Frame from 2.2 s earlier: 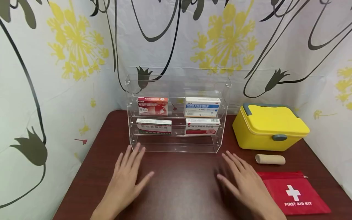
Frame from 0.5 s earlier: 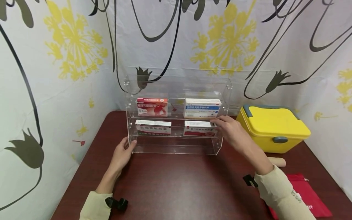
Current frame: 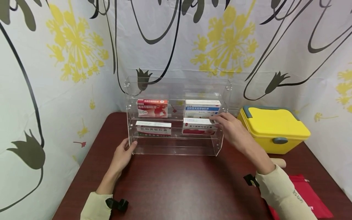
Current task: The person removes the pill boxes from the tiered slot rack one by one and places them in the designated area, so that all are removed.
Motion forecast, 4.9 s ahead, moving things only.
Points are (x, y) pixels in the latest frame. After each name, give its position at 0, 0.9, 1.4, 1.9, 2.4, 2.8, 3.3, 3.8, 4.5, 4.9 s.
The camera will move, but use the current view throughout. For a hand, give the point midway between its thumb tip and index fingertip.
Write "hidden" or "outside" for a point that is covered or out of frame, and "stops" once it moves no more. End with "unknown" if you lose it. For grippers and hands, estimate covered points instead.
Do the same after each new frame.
white pill box with red stripe: (200, 126) (202, 128) (203, 150) (200, 176) (203, 174) stops
white, green and pink pill box: (153, 129) (153, 129) (153, 129) (153, 129) (153, 129) (153, 129) (153, 129) (153, 129) (153, 129) (151, 121)
right hand: (217, 121) (222, 125) (222, 147) (215, 166) (215, 163) (215, 163) (216, 157) (188, 132) (169, 125) (170, 116)

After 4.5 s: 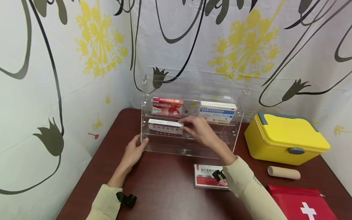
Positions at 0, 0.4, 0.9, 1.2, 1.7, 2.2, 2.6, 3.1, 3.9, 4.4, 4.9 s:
white, green and pink pill box: (166, 127) (165, 119) (165, 121) (166, 137) (165, 152) (163, 169) (164, 172) stops
white and blue pill box: (217, 112) (217, 112) (217, 112) (217, 112) (217, 112) (217, 112) (217, 112) (217, 112) (216, 112) (216, 112) (222, 98)
right hand: (182, 125) (184, 116) (186, 117) (186, 133) (186, 148) (183, 161) (183, 164) (183, 162) (233, 107) (233, 109) (242, 93)

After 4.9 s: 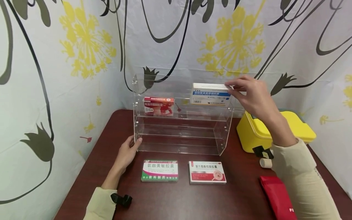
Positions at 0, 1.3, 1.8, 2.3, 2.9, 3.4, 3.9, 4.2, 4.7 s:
white and blue pill box: (211, 95) (211, 156) (210, 189) (212, 202) stops
right hand: (231, 89) (230, 146) (227, 176) (226, 190) (232, 178) (187, 108) (172, 102) stops

